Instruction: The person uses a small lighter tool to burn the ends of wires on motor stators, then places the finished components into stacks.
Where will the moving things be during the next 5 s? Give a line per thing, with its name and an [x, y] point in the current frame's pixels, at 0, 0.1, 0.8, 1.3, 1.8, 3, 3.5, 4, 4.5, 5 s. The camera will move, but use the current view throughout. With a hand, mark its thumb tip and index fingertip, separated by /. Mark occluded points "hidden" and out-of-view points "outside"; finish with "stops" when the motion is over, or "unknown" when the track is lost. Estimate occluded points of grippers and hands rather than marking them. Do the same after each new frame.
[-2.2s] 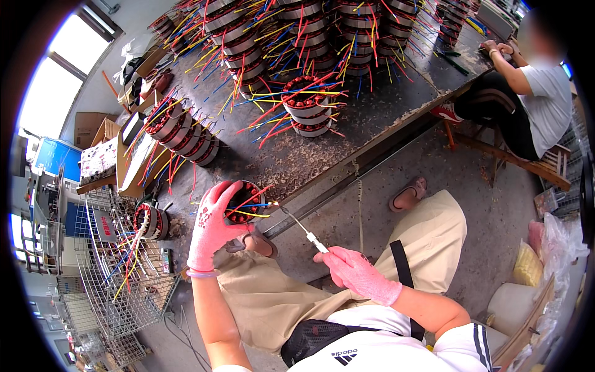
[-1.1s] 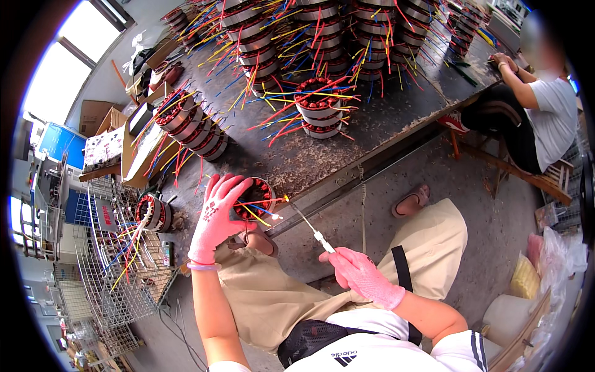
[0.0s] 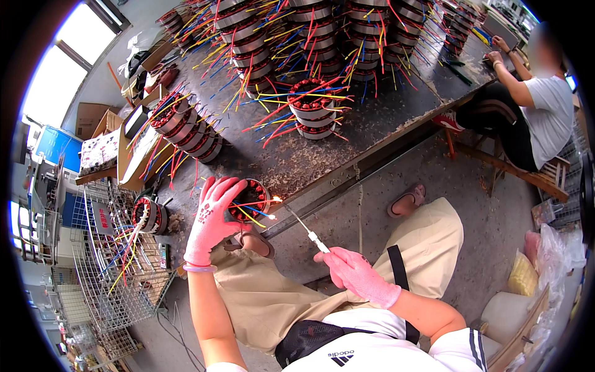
small gas torch with thin metal nozzle: [319, 243] [320, 243] [320, 243] [319, 242] [319, 242] [319, 242] [318, 242] [333, 237] [391, 218] [393, 209]
motor stator with red windings and colored wires: [247, 201] [247, 201] [248, 201] [248, 201] [246, 201] [244, 201] [243, 201] [248, 201] [240, 233] [148, 118]
right hand: [327, 257]/[317, 264] [328, 257]/[317, 264] [328, 256]/[316, 261] [328, 257]/[318, 264] [328, 256]/[318, 264] [327, 256]/[318, 264] [327, 255]/[317, 263] [342, 253]/[330, 257] [399, 231]/[381, 237] [402, 222]/[383, 228]

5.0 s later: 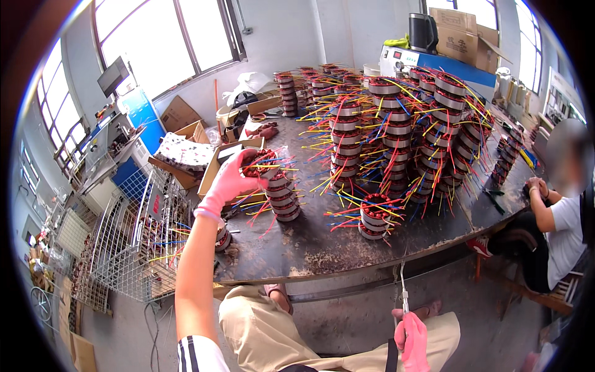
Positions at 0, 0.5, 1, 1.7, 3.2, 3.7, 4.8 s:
small gas torch with thin metal nozzle: [405, 302] [407, 300] [408, 302] [414, 304] [351, 317] [340, 321] [339, 318]
motor stator with red windings and colored wires: [260, 166] [271, 160] stops
motor stator with red windings and colored wires: [376, 207] [376, 207] [376, 207] [375, 210] [295, 259] [294, 256] hidden
left hand: [266, 184]/[258, 152] [276, 175]/[268, 151] [267, 176]/[259, 147] [370, 228]/[372, 188] [312, 276]/[300, 236] [294, 276]/[293, 238] unknown
right hand: [409, 312]/[394, 315] [410, 310]/[395, 313] [411, 313]/[396, 315] [416, 316]/[400, 317] [354, 327]/[344, 328] [343, 330]/[334, 333] [341, 329]/[332, 330]

